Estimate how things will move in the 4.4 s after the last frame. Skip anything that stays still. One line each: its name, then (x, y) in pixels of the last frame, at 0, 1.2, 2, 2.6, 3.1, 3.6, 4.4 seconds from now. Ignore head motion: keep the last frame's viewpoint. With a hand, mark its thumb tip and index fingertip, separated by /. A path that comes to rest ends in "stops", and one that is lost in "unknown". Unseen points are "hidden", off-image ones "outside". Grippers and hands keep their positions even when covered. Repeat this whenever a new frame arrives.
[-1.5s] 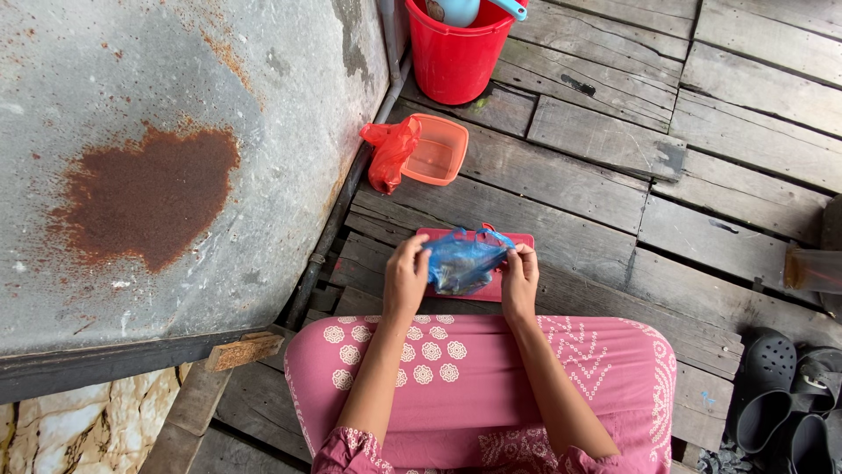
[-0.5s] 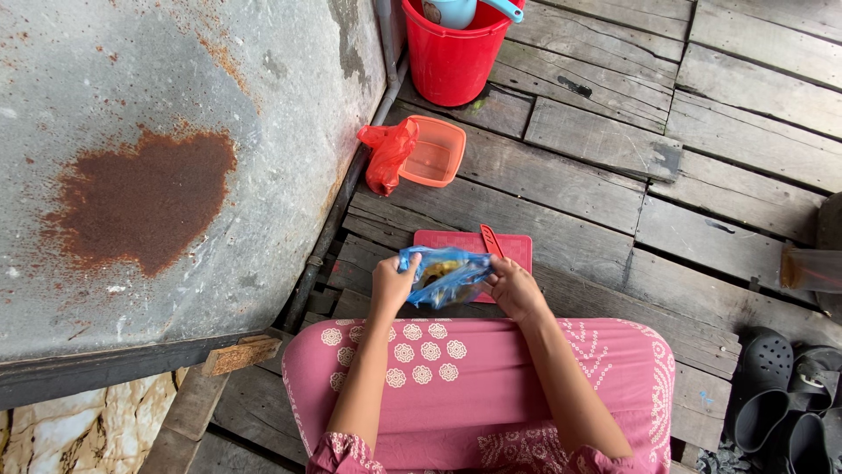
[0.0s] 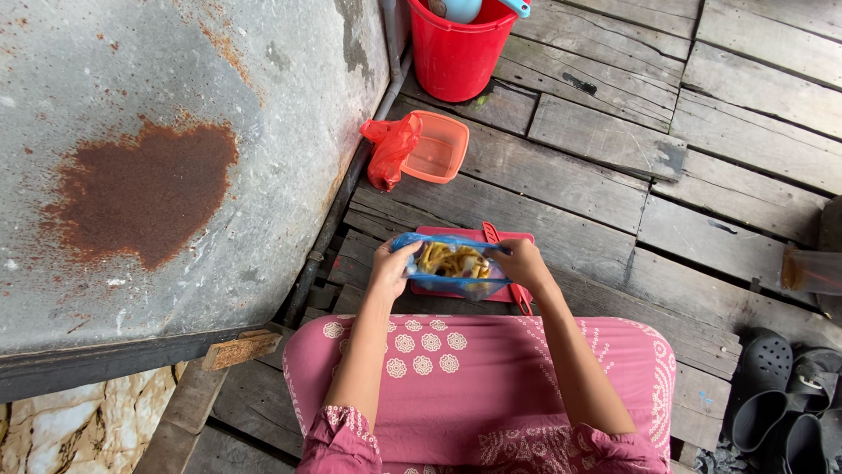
blue plastic bag of chicken feet: (454, 265) (433, 253) (386, 248) (382, 240) stops
red-handled knife: (510, 274) (510, 274) (510, 274) (485, 269) (461, 277) (500, 255) (556, 201)
red knife sheath: (492, 236) (492, 236) (492, 236) (490, 248) (458, 254) (412, 231) (528, 228)
left hand: (419, 243)/(414, 239) (390, 225)/(397, 245) (354, 233)/(359, 248) (389, 218)/(373, 204) (459, 248)/(463, 248) (423, 229)/(423, 230) (464, 259)/(454, 240)
right hand: (487, 253)/(493, 254) (463, 235)/(461, 235) (424, 219)/(424, 211) (511, 291)/(524, 271) (478, 293)/(474, 292) (514, 277)/(507, 271) (535, 224)/(538, 227)

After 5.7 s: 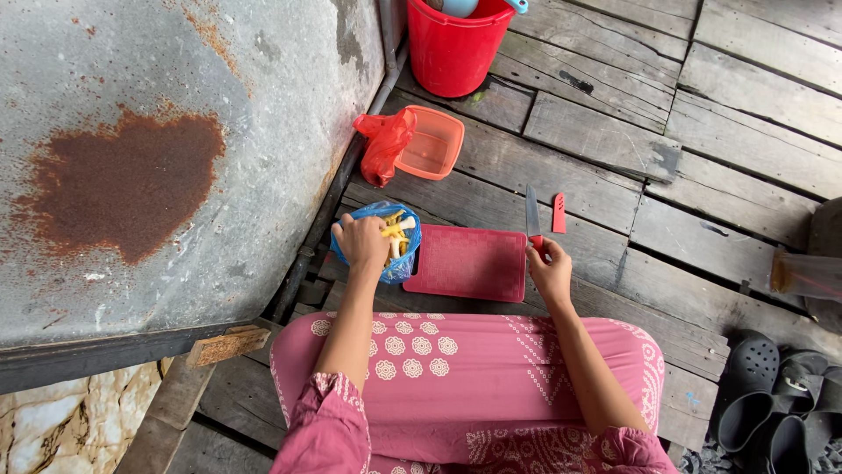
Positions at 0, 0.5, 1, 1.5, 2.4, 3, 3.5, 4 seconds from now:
red-handled knife: (534, 232) (526, 234) (499, 247) (484, 248) (473, 255) (475, 261) (485, 254) (486, 255)
yellow chicken foot: (396, 228) (466, 262) (453, 261) (455, 251) (452, 242) (454, 244) (456, 259) (455, 252)
left hand: (389, 239)/(383, 228) (459, 258)/(466, 250) (466, 264)/(439, 247) (459, 259)/(458, 243) (460, 246)/(460, 243) (457, 242)/(455, 244) (469, 259)/(466, 251) (451, 247)/(455, 238)
right hand: (528, 246)/(531, 241) (521, 248)/(521, 244) (503, 264)/(501, 249) (499, 274)/(490, 243) (495, 284)/(480, 250) (498, 294)/(484, 260) (496, 278)/(492, 253) (496, 278)/(492, 251)

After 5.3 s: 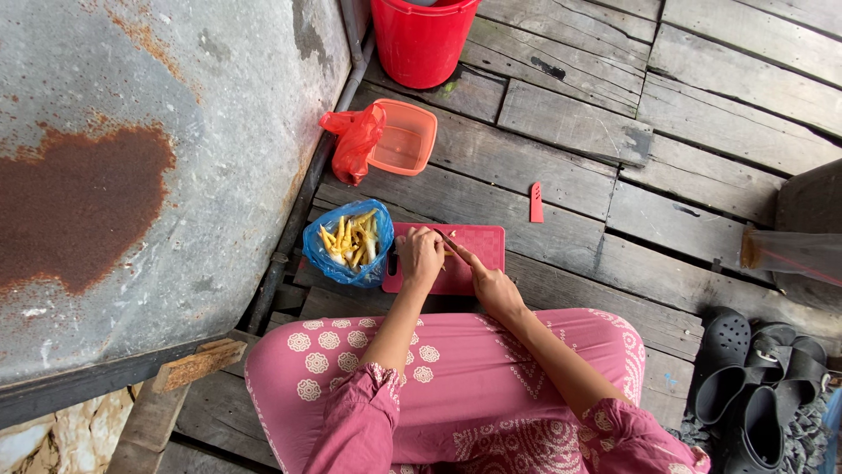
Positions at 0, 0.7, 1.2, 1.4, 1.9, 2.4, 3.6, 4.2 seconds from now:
left hand: (440, 239)/(438, 243) (442, 259)/(424, 238) (436, 240)/(429, 232) (432, 238)/(429, 232) (433, 237)/(431, 237) (434, 239)/(431, 240) (427, 246)/(413, 246) (436, 236)/(432, 235)

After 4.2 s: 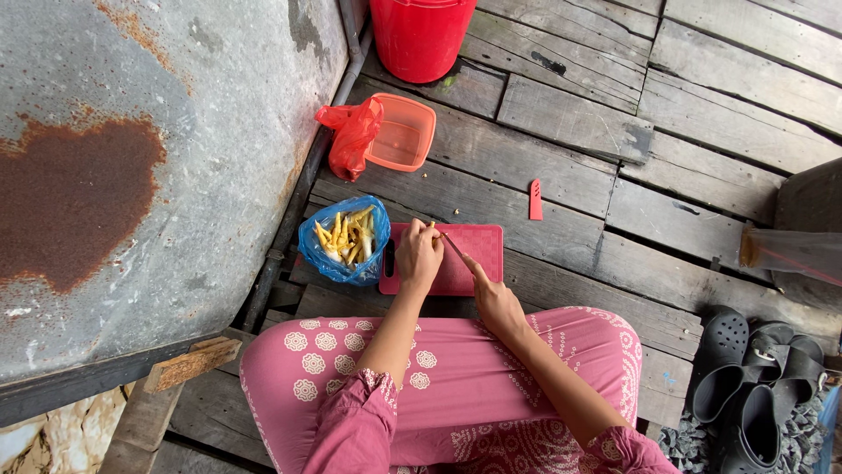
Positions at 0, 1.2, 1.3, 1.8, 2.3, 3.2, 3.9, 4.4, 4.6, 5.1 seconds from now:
yellow chicken foot: (430, 232) (428, 231) (427, 229) (404, 146) (402, 125) stops
yellow chicken foot: hidden hidden hidden hidden hidden (339, 227) (424, 243) (426, 240) stops
left hand: (438, 238)/(435, 237) (435, 235)/(431, 237) (435, 238)/(431, 238) (414, 151)/(401, 127) (362, 234)/(359, 221) (344, 241)/(336, 226) (413, 251)/(409, 240) (428, 246)/(425, 231) (434, 243)/(431, 238) (436, 238)/(433, 236)

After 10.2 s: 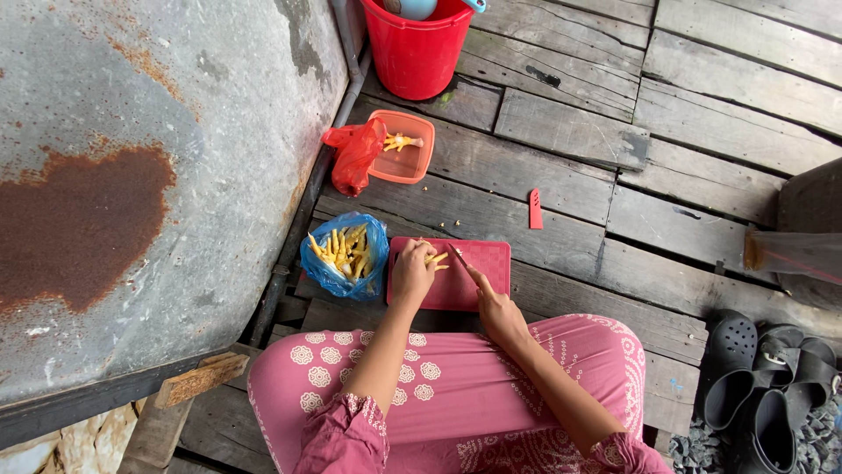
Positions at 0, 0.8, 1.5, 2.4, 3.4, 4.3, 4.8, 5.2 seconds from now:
yellow chicken foot: (433, 259) (437, 254) (438, 251) (435, 263) (437, 260) (433, 260) (418, 174) (413, 159)
left hand: (434, 260)/(431, 253) (444, 253)/(442, 251) (445, 250)/(443, 251) (438, 246)/(429, 244) (444, 254)/(440, 253) (438, 259)/(435, 255) (423, 173)/(418, 161) (353, 242)/(355, 237)

